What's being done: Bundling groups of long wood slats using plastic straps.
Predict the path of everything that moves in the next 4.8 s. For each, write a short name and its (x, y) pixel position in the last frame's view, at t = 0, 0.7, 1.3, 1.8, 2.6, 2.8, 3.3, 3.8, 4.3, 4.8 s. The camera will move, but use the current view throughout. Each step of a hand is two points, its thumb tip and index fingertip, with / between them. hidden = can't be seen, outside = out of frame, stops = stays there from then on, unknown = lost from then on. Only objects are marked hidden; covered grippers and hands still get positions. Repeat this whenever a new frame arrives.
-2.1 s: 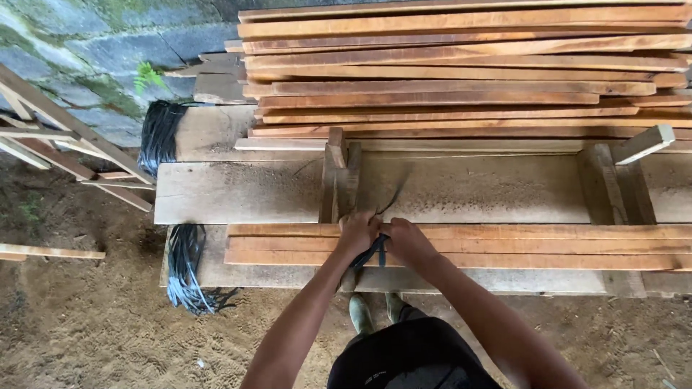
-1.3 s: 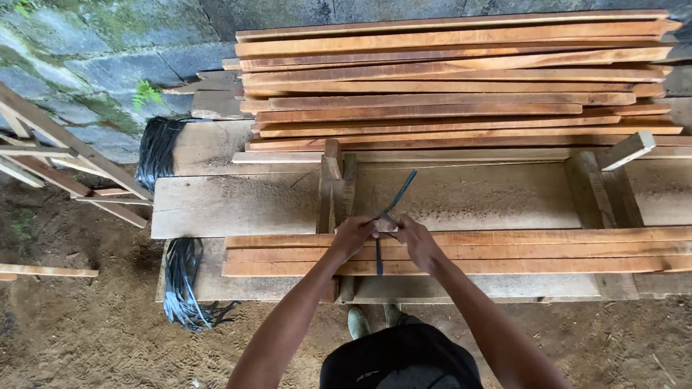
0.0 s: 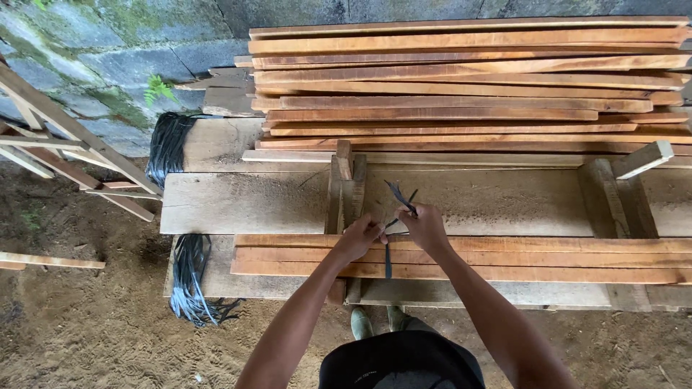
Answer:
black plastic strap: (389, 227) (389, 230) (390, 236) (389, 238) (391, 242) (391, 241) (390, 247) stops
left hand: (387, 228)/(383, 231) (394, 234)/(389, 233) (388, 230)/(387, 232) (385, 229)/(386, 233) (379, 233)/(372, 223) (379, 232)/(371, 226) (371, 236)/(359, 212) (379, 232)/(380, 228) (386, 233)/(382, 232) (381, 231)/(378, 234)
right hand: (399, 212)/(398, 213) (384, 195)/(377, 205) (393, 238)/(392, 206) (389, 232)/(384, 218) (384, 232)/(384, 229) (381, 230)/(384, 235) (382, 234)/(392, 242) (385, 229)/(396, 236) (382, 222)/(396, 234) (386, 225)/(387, 225)

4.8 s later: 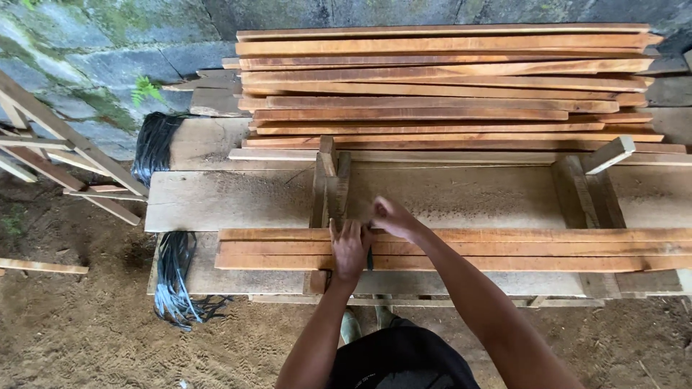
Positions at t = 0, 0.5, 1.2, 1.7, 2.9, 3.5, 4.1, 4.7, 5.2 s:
bundle of long wood slats: (463, 250) (464, 250) (467, 250) (461, 249) (467, 241) (479, 232) (468, 246) (449, 238) (449, 239)
left hand: (365, 226)/(363, 229) (364, 234)/(363, 237) (366, 232)/(363, 244) (365, 233)/(367, 246) (377, 267)/(367, 236) (371, 276)/(367, 234) (319, 245)/(315, 224) (284, 269)/(287, 236) (216, 246)/(203, 247)
right hand: (371, 221)/(372, 220) (376, 218)/(379, 210) (375, 215)/(378, 209) (363, 206)/(368, 207) (379, 224)/(387, 220) (384, 229)/(395, 205) (323, 232)/(336, 225) (319, 235)/(339, 224) (322, 239)/(337, 227)

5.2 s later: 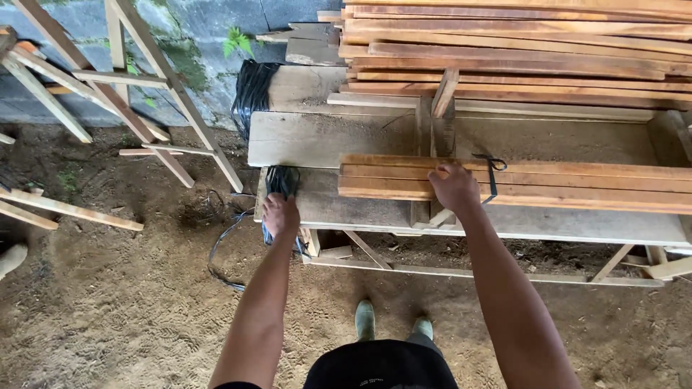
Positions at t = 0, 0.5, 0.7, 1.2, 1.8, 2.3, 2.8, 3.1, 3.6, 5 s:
bundle of long wood slats: (546, 185) (541, 185) (539, 184) (542, 184) (560, 195) stops
black plastic strap: hidden (292, 212) (314, 204) (367, 150) (433, 176) (532, 183) (551, 155) (513, 147) (552, 132) (604, 151)
left hand: (293, 198)/(279, 199) (286, 188)/(286, 196) (314, 177)/(315, 178) (392, 182)/(391, 181) (464, 185)/(454, 193) (491, 171)/(498, 172) (491, 144)/(498, 146) (527, 154)/(525, 151) (533, 127)/(532, 130) (577, 148)/(579, 153)
right hand: (432, 175)/(438, 169) (428, 175)/(436, 170) (429, 175)/(436, 171) (415, 170)/(417, 176) (464, 191)/(457, 193) (574, 204)/(567, 199) (607, 175)/(604, 169) (550, 161)/(555, 133) (575, 138)/(570, 133) (635, 153)/(617, 148)

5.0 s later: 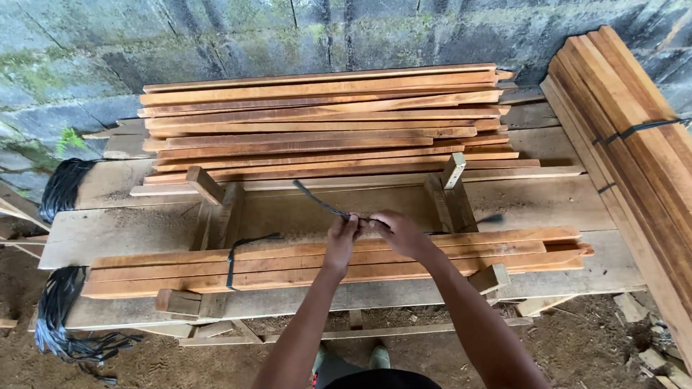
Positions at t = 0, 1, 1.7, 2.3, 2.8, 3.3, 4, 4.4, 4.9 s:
black plastic strap: (365, 219) (398, 222) (396, 223) (396, 225) (394, 227) (387, 239) (390, 243) (399, 236) (430, 235)
left hand: (353, 216)/(359, 219) (370, 286)/(364, 237) (370, 284)/(363, 240) (370, 273)/(368, 240) (369, 267)/(377, 253) (384, 312)/(395, 299) (397, 282)/(397, 275) (395, 300)/(393, 278) (394, 292)/(398, 286)
right hand: (372, 224)/(368, 218) (400, 226)/(402, 229) (398, 229)/(400, 231) (394, 230)/(400, 237) (394, 230)/(393, 228) (396, 233)/(396, 238) (396, 242)/(400, 245) (384, 230)/(399, 242) (387, 226)/(394, 231)

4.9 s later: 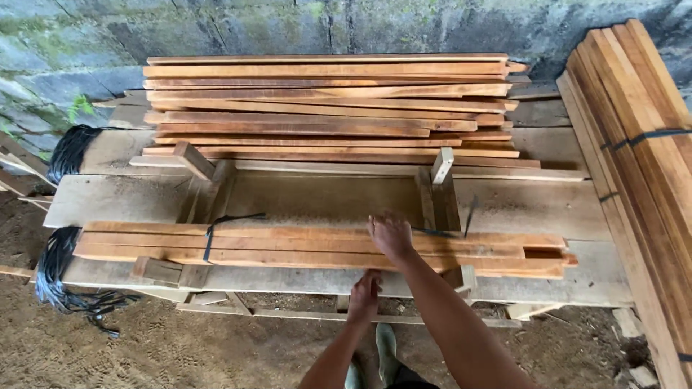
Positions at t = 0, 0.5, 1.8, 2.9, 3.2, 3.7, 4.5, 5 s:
black plastic strap: (416, 230) (418, 264) (419, 227) (419, 229) (414, 230) (413, 232) (413, 227) (416, 227)
left hand: (375, 283)/(380, 278) (379, 290)/(380, 283) (409, 256)/(410, 262) (426, 250)/(420, 245) (412, 223)/(402, 219) (412, 220)/(408, 218) (415, 222)/(413, 220) (418, 228)/(413, 222)
right hand: (371, 217)/(379, 223) (388, 246)/(394, 238) (412, 219)/(410, 215) (424, 197)/(426, 203) (417, 220)/(417, 218) (418, 203)/(422, 222) (419, 218)/(417, 209) (419, 210)/(417, 213)

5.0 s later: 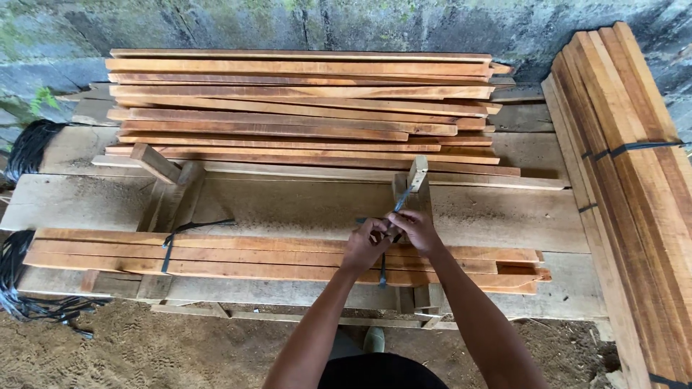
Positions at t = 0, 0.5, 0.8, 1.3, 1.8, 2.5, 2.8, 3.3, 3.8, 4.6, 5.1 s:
left hand: (388, 235)/(383, 228) (387, 230)/(391, 231) (388, 229)/(393, 232) (388, 232)/(388, 233) (386, 229)/(385, 228) (387, 231)/(389, 243) (382, 231)/(389, 242) (375, 223)/(385, 230) (375, 219)/(376, 228) (377, 223)/(376, 225) (378, 226)/(381, 222)
right hand: (389, 216)/(387, 218) (393, 215)/(391, 215) (392, 213)/(390, 213) (395, 209)/(393, 216) (384, 223)/(383, 220) (390, 226)/(392, 231) (390, 223)/(388, 232) (387, 221)/(387, 226) (384, 214)/(383, 215) (392, 203)/(394, 205) (389, 216)/(386, 212)

